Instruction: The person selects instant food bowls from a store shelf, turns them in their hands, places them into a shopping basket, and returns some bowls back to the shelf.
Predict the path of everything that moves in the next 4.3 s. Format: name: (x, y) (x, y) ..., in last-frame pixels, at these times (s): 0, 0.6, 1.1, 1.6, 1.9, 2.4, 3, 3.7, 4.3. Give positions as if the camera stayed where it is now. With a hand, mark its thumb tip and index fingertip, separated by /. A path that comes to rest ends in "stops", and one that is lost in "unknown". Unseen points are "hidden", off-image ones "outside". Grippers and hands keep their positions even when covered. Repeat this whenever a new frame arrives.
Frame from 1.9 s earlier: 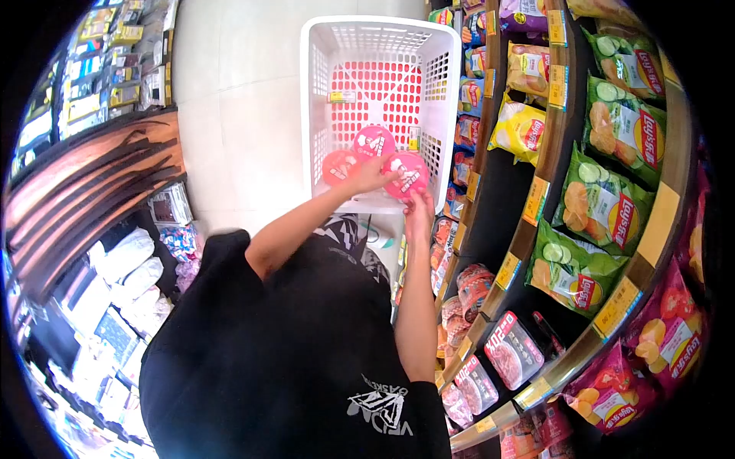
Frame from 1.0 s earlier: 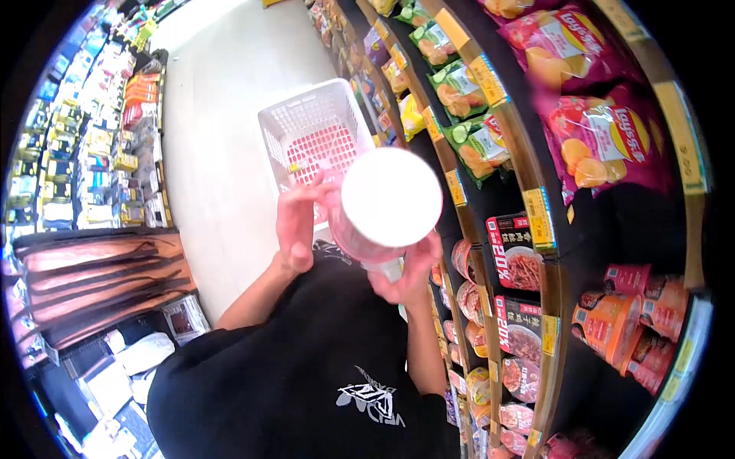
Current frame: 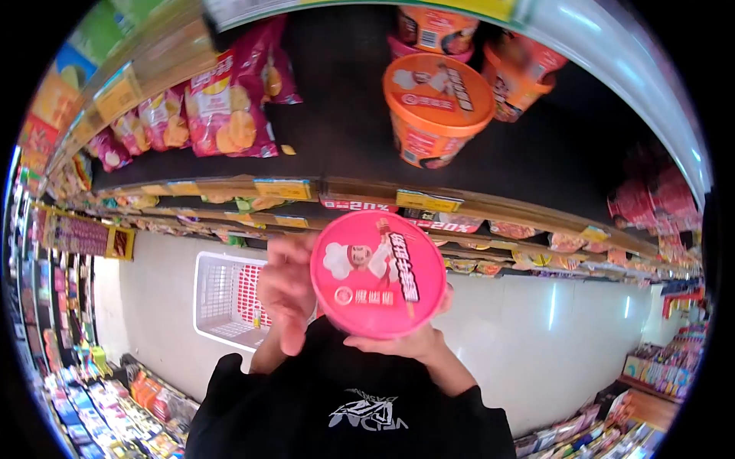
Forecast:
pink instant noodle bowl: (378, 275) (553, 210) (605, 188) (556, 107) (551, 107) (579, 129) (600, 118) (589, 93) (584, 86)
orange instant noodle bowl: (436, 109) (436, 109) (502, 127) (485, 141) (480, 140) (531, 172) (566, 140) (558, 120) (555, 117)
left hand: (290, 362)/(306, 284) (466, 218)/(436, 104) (511, 185)/(492, 115) (507, 184)/(491, 90) (505, 183)/(480, 84) (538, 213)/(521, 100) (552, 203)/(539, 114) (552, 202)/(544, 147) (389, 287)/(410, 255)
right hand: (351, 341)/(397, 271) (577, 306)/(552, 200) (566, 216)/(627, 214) (511, 134)/(614, 107) (505, 129)/(606, 97) (518, 187)/(630, 143) (559, 136)/(641, 132) (557, 102)/(614, 92) (506, 208)/(573, 168)

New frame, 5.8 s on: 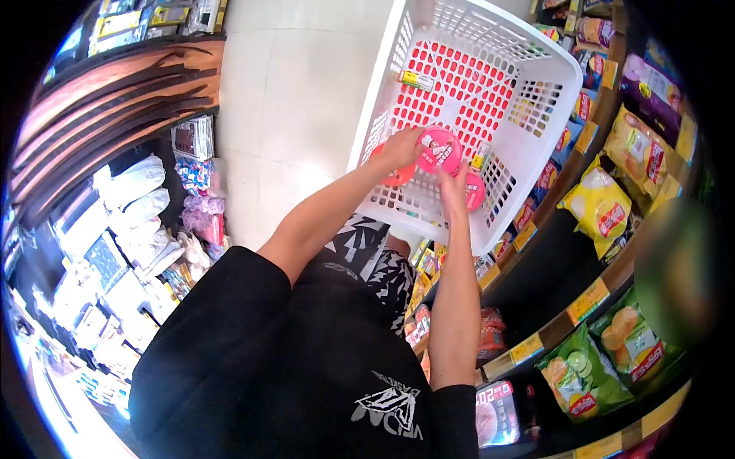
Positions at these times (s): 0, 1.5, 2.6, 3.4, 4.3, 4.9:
pink instant noodle bowl: (438, 151) outside outside stops
left hand: (423, 148)/(422, 129) outside outside outside outside outside
right hand: (438, 165)/(463, 156) outside outside outside (315, 381)/(327, 386) (324, 363)/(338, 365)

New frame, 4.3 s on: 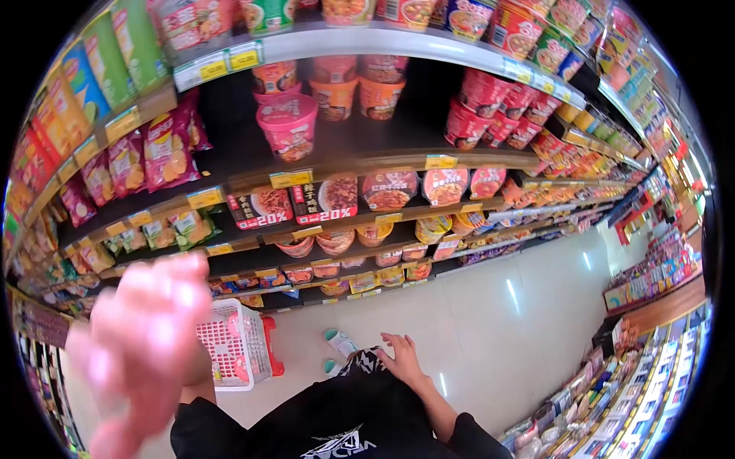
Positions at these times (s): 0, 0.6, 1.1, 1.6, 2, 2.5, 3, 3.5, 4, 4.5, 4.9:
right hand: (379, 353)/(384, 336) (356, 355)/(355, 339) (357, 330)/(355, 315) (350, 309)/(346, 296) (323, 330)/(317, 317) (311, 353)/(307, 341) (316, 345)/(314, 337) (319, 338)/(315, 331) (321, 340)/(318, 333) (316, 346)/(313, 340) (317, 352)/(314, 346)

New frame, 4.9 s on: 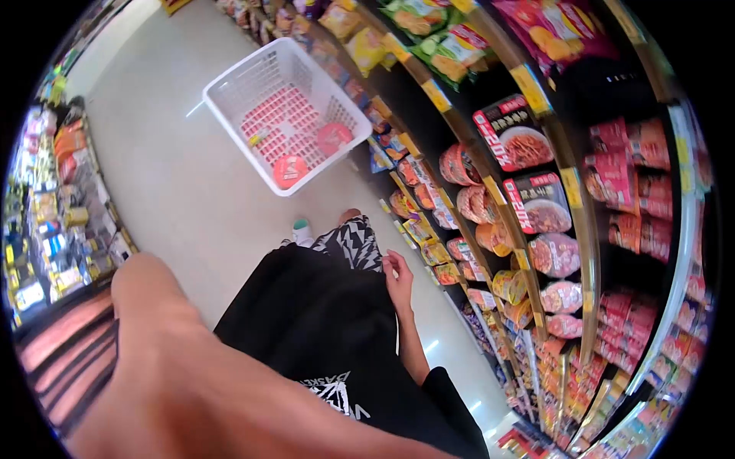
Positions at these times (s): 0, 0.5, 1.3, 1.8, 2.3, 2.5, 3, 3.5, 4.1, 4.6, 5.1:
coral-red instant noodle bowl: (289, 171) (289, 171) (289, 171) (287, 172) (285, 154) (287, 138) (285, 175) (380, 230) (480, 266) (502, 266) (487, 266)
right hand: (386, 261)/(388, 252) (381, 259)/(384, 249) (345, 207)/(343, 195) (288, 167)/(289, 159) (291, 152)/(287, 146) (297, 137)/(294, 133) (308, 181)/(298, 156) (348, 277)/(375, 222) (468, 314)/(495, 258) (481, 303)/(509, 258) (467, 305)/(500, 259)

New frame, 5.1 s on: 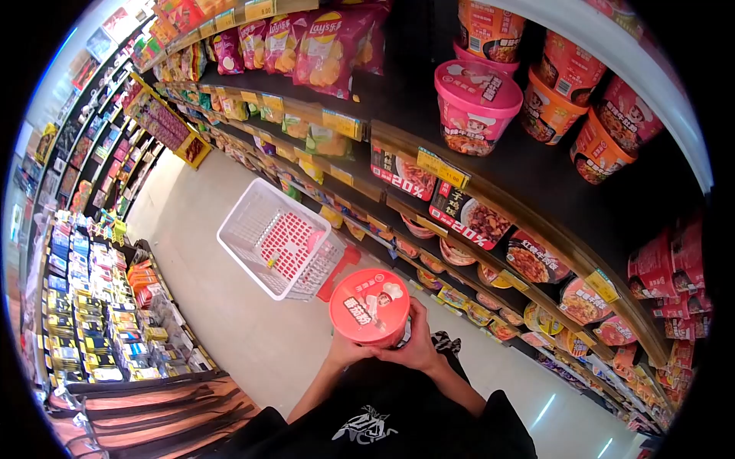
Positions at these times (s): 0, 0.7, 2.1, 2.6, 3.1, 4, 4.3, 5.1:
coral-red instant noodle bowl: (370, 308) (379, 305) (482, 109) (496, 71) (492, 55) (479, 52) (478, 48) (478, 58)
left hand: (377, 353)/(361, 295) (387, 348)/(370, 297) (480, 197)/(460, 111) (508, 123)/(472, 53) (509, 74)/(471, 40) (498, 68)/(458, 35) (500, 67)/(458, 36) (497, 69)/(449, 33)
right hand: (372, 354)/(403, 296) (379, 351)/(411, 296) (465, 194)/(530, 118) (490, 132)/(560, 74) (494, 99)/(547, 68) (528, 216)/(581, 127) unknown

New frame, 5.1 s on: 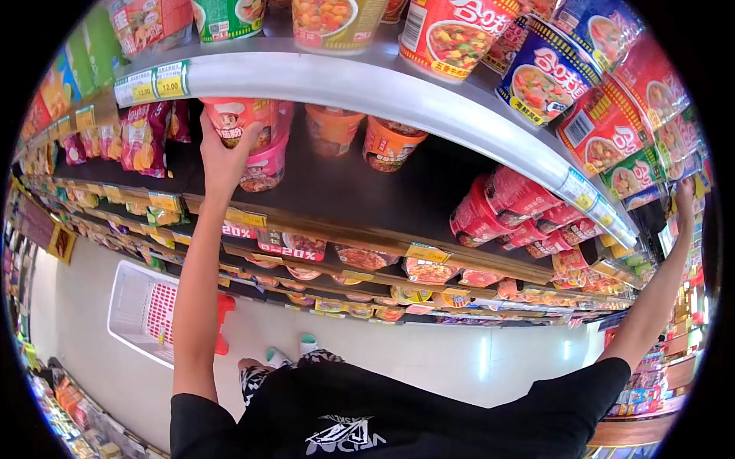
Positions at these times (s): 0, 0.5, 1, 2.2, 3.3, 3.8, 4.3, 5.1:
left hand: (259, 123)/(221, 102) (260, 125)/(218, 102) (261, 124)/(220, 102) (258, 124)/(222, 103) (254, 122)/(221, 103) (237, 167)/(180, 122) (238, 353)/(250, 311) (227, 328)/(247, 307)
right hand: (677, 175)/(680, 177) (675, 170)/(678, 170) (670, 171)/(673, 171) (669, 175)/(671, 171) (696, 217)/(701, 211) (392, 288)/(404, 281) (252, 359)/(262, 349) (240, 349)/(250, 334)

